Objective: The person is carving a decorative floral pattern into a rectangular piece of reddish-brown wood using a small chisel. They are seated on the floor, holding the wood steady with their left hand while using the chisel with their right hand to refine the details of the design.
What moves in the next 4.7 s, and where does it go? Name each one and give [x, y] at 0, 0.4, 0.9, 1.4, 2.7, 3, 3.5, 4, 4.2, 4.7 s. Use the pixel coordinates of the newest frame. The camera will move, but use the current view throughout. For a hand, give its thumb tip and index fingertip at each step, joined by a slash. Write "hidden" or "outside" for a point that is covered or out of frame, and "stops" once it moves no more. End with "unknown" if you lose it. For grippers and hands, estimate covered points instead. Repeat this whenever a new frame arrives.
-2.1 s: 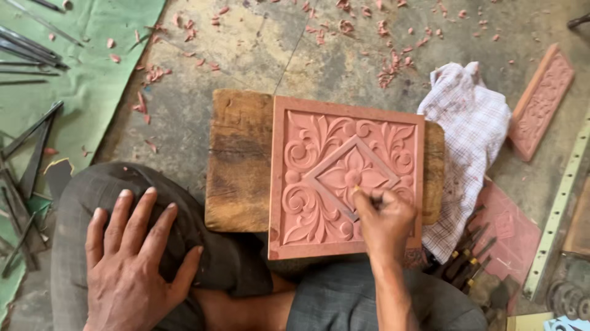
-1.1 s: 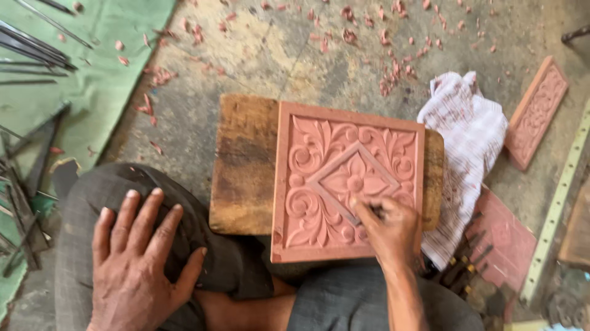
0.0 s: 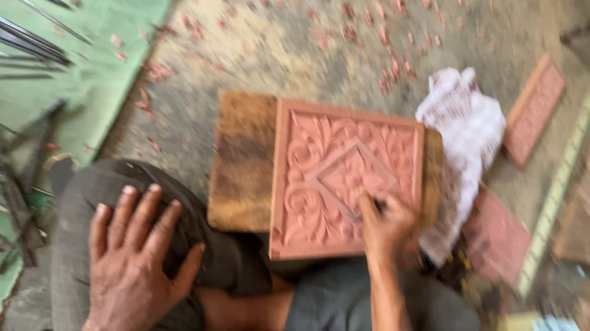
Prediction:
small folded piece of sandpaper: [360, 189] [364, 203] [362, 202] [360, 210] [360, 208] [362, 210] [357, 206] [360, 213] [362, 198] [364, 200]
left hand: [196, 247]/[174, 205] [196, 242]/[172, 200] [196, 243]/[172, 201] [198, 242]/[175, 200] [198, 242]/[175, 201] [201, 248]/[180, 205] [197, 243]/[175, 202] [201, 243]/[180, 201] [200, 252]/[180, 211] [202, 257]/[182, 216]
right hand: [361, 194]/[364, 198] [364, 201]/[367, 200] [362, 200]/[365, 199] [359, 206]/[363, 203] [362, 209]/[365, 207] [362, 209]/[367, 210] [359, 206]/[362, 204] [360, 209]/[365, 209] [367, 203]/[369, 204] [366, 204]/[369, 204]

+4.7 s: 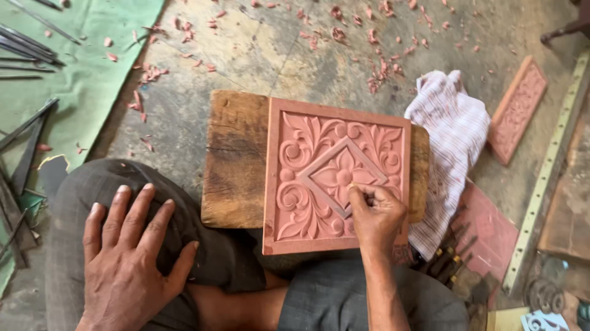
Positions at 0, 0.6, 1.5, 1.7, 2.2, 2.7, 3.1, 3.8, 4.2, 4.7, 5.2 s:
right hand: [354, 190]/[356, 190] [353, 191]/[361, 203] [354, 179]/[355, 180] [352, 179]/[354, 179] [355, 179]/[356, 179] [352, 180]/[355, 179] [353, 182]/[353, 182] [355, 184]/[358, 183] [353, 182]/[351, 183] [353, 182]/[352, 183] [360, 186]/[365, 182]

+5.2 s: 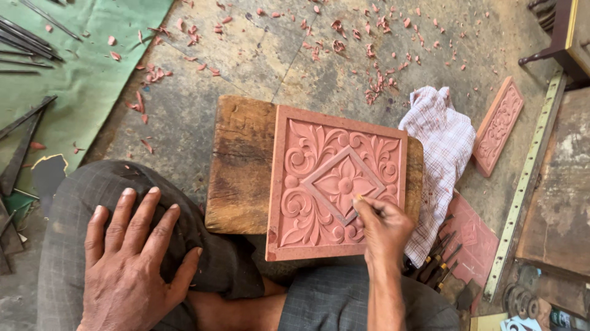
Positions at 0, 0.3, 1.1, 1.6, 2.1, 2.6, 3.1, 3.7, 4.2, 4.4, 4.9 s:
small folded piece of sandpaper: [357, 198] [356, 204] [354, 199] [354, 196] [351, 194] [354, 198] [355, 202] [349, 213] [349, 205] [348, 204] [351, 208]
right hand: [357, 201]/[362, 198] [356, 206]/[358, 204] [357, 200]/[364, 204] [355, 198]/[357, 199] [354, 194]/[356, 198] [356, 202]/[360, 211] [354, 201]/[367, 221] [349, 211]/[351, 212] [350, 207]/[357, 220] [351, 208]/[352, 209] [352, 209]/[357, 222]

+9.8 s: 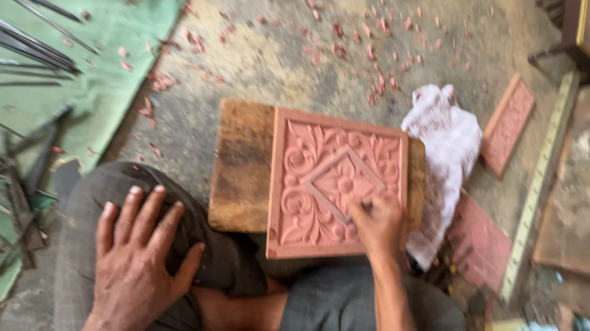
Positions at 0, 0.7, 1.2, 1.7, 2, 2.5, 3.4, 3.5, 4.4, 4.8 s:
small folded piece of sandpaper: [350, 202] [346, 196] [346, 204] [347, 204] [347, 205] [345, 204] [348, 201] [351, 197] [352, 187] [348, 206]
right hand: [351, 200]/[359, 210] [346, 200]/[353, 208] [346, 200]/[349, 200] [345, 202]/[350, 201] [347, 204]/[350, 200] [345, 200]/[346, 199] [349, 200]/[352, 198] [352, 196]/[358, 204] [354, 191]/[356, 194] [349, 204]/[351, 202]

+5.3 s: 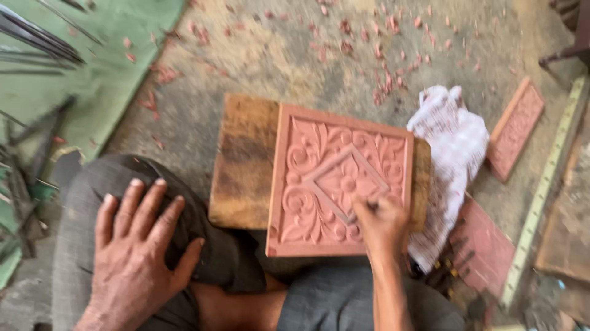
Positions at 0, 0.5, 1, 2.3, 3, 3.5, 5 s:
large carved reddish panel with diamond floral design: [343, 182] [343, 182] [343, 182] [343, 182] [368, 196] [373, 194] [359, 174]
worn wooden work block: [315, 168] [315, 168] [315, 168] [315, 168] [343, 197] [351, 196] [347, 181]
small folded piece of sandpaper: [355, 198] [354, 197] [349, 200] [352, 209] [384, 211] [419, 215] [411, 186]
left hand: [196, 239]/[177, 196] [197, 244]/[179, 201] [195, 238]/[174, 196] [227, 162]/[195, 108] [264, 164]/[242, 144] [267, 225]/[240, 203] [354, 51]/[347, 54]
right hand: [355, 198]/[363, 212] [355, 200]/[360, 206] [348, 197]/[352, 207] [353, 213]/[358, 210] [385, 213]/[389, 214] [419, 220]/[425, 219] [410, 186]/[412, 187]

